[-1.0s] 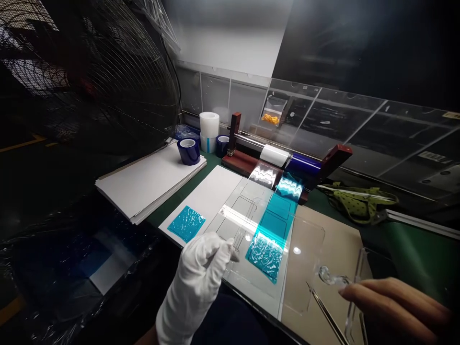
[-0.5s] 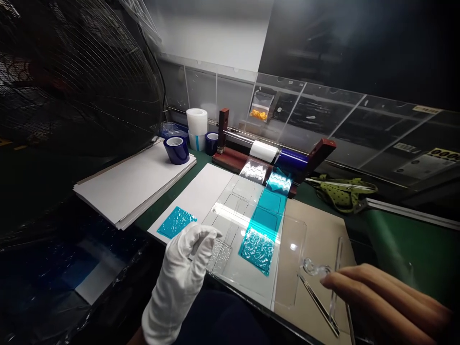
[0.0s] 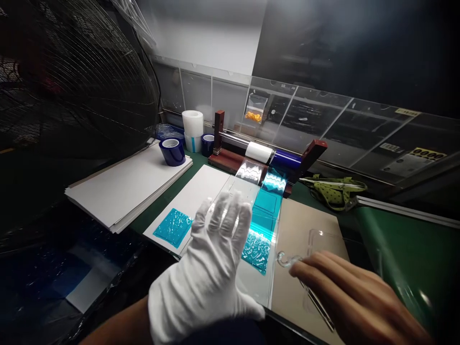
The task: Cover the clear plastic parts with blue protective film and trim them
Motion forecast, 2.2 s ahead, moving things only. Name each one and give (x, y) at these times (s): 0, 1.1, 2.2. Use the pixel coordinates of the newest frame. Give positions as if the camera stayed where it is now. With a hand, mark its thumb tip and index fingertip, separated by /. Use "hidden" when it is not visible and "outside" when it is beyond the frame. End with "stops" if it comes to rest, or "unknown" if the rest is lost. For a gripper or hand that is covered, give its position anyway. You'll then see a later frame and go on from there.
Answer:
clear plastic panel: (237, 254) (218, 237) (227, 236)
clear plastic panel: (334, 273) (284, 256) (262, 250)
S-shaped clear plastic sprue: hidden (249, 245) (251, 232)
left hand: (266, 309)/(248, 208) (222, 274)/(242, 216) (200, 217)/(235, 221)

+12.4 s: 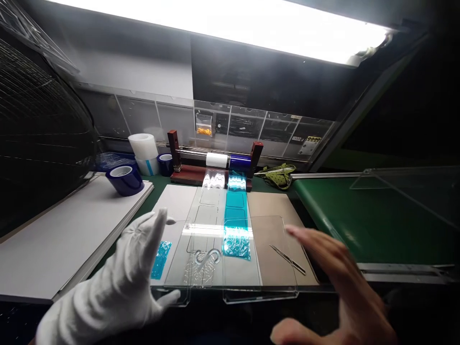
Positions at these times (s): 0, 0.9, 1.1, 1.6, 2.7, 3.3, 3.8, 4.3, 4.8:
clear plastic panel: (180, 257) (157, 259) (157, 263) (160, 268) (184, 256) (204, 289) (216, 265) (215, 296) (213, 342)
clear plastic panel: (257, 259) (237, 258) (235, 260) (230, 266) (227, 256) (257, 277) (264, 215) stops
S-shaped clear plastic sprue: (207, 256) (185, 257) (184, 260) (185, 266) (194, 258) (227, 275) (254, 210) stops
slim utility knife: (288, 260) (288, 260) (288, 260) (288, 260) (288, 260) (288, 260) (288, 260) (284, 254) (267, 303)
left hand: (179, 276)/(162, 217) (149, 270)/(131, 210) (144, 277)/(127, 214) (139, 293)/(129, 218) (175, 288)/(184, 234) (197, 316)/(209, 240) (248, 264)/(225, 229) unknown
right hand: (270, 308)/(291, 232) (259, 301)/(270, 219) (246, 316)/(253, 224) (227, 299)/(227, 226) (231, 285)/(217, 220) (272, 307)/(258, 233) (264, 223)/(272, 201) (277, 243)/(278, 245) (266, 289)/(257, 305)

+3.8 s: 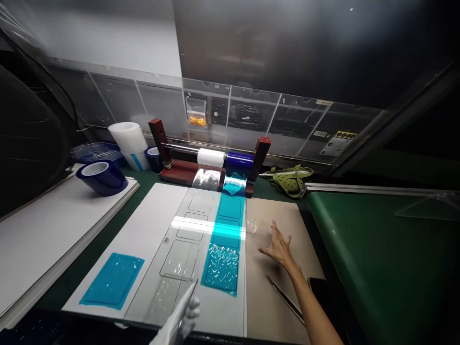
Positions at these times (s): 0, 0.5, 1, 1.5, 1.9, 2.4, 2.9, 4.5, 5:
clear plastic panel: (183, 311) outside outside outside outside outside outside (183, 259) (183, 259)
slim utility knife: (286, 300) (282, 294) outside outside outside outside (285, 303) (283, 288) (283, 288)
right hand: (261, 246)/(275, 219) (276, 277)/(276, 278) outside unknown

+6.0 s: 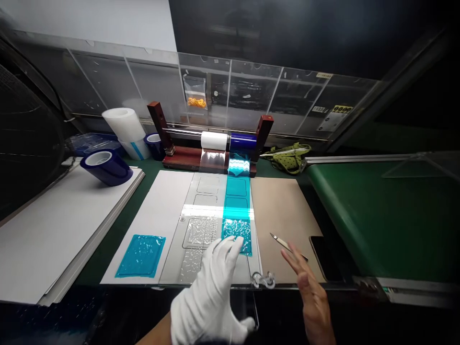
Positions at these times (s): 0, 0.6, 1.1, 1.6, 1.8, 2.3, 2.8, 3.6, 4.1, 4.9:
clear plastic panel: (241, 292) (218, 293) (234, 292) (232, 289) (232, 314) (222, 294) (234, 290) (218, 291) outside outside
S-shaped clear plastic sprue: (263, 280) (236, 277) (252, 283) (249, 277) (255, 302) outside hidden hidden hidden hidden
slim utility knife: (287, 246) (287, 246) (287, 246) (287, 246) (287, 246) (287, 246) (287, 246) (289, 247) (276, 343) outside
left hand: (251, 323)/(238, 243) (218, 324)/(221, 255) (242, 344)/(229, 259) (234, 335)/(233, 265) outside/(245, 284) (220, 262)/(257, 273) (244, 270)/(272, 278) (203, 251)/(253, 267) outside/(232, 296) outside
right hand: (299, 278)/(280, 262) (237, 279)/(233, 287) (256, 280)/(245, 291) (248, 283)/(244, 294) (258, 290)/(253, 308) outside outside/(426, 343) (285, 241)/(284, 240) (278, 332)/(260, 336) unknown

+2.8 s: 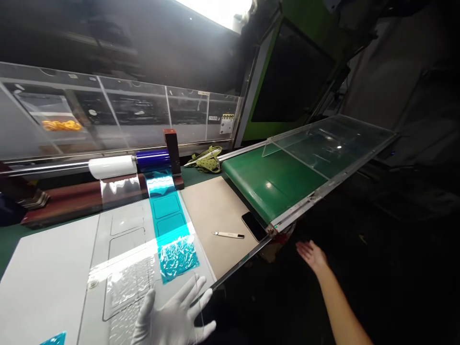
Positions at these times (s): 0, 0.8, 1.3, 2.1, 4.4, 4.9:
clear plastic panel: (178, 316) (157, 330) outside outside hidden hidden
slim utility knife: (229, 235) (229, 235) (221, 328) outside hidden hidden
left hand: (163, 292)/(199, 276) (108, 310)/(181, 280) outside/(150, 331) outside unknown
right hand: (306, 239)/(302, 242) (222, 232)/(221, 231) (207, 320)/(200, 338) unknown

